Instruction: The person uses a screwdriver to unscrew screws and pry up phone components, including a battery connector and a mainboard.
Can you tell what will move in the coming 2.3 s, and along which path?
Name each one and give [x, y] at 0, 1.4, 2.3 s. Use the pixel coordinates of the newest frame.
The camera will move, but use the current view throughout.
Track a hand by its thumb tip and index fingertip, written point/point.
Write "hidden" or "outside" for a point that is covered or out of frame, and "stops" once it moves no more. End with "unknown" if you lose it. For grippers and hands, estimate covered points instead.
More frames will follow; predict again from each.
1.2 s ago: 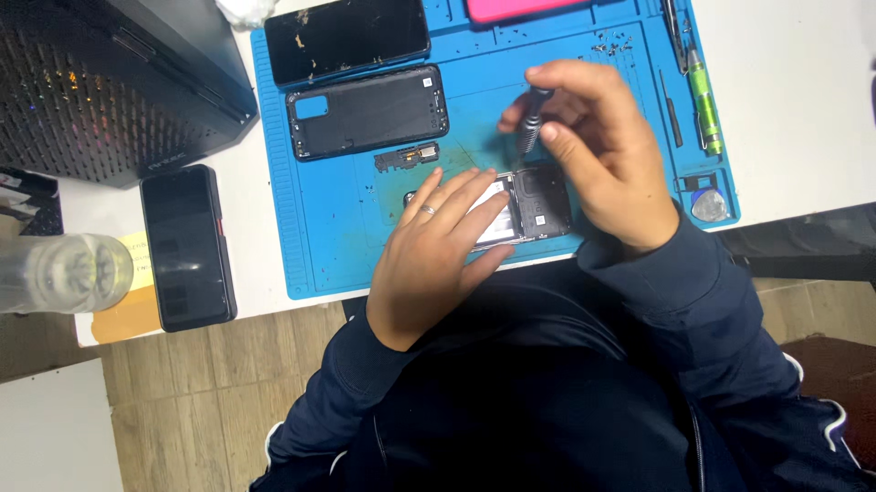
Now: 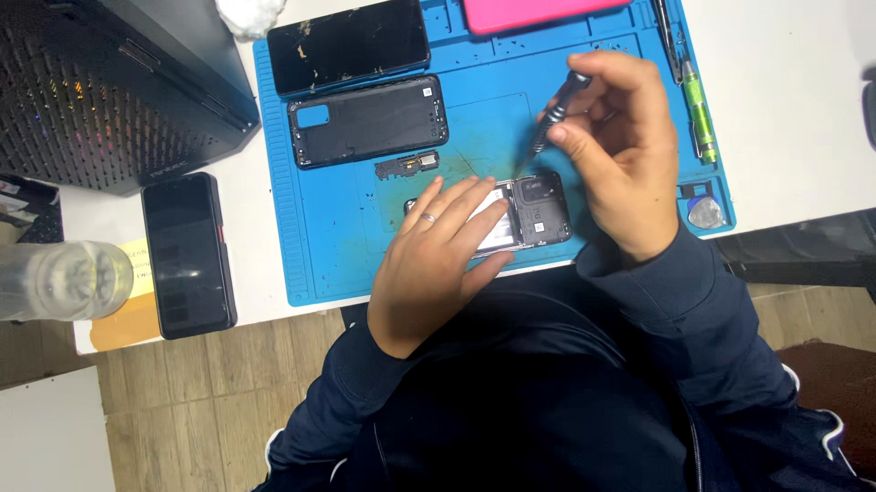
dark precision screwdriver: [556, 112] [522, 133] [526, 133]
right hand: [548, 122]/[575, 66] [531, 136]/[520, 94] [530, 142]/[528, 93]

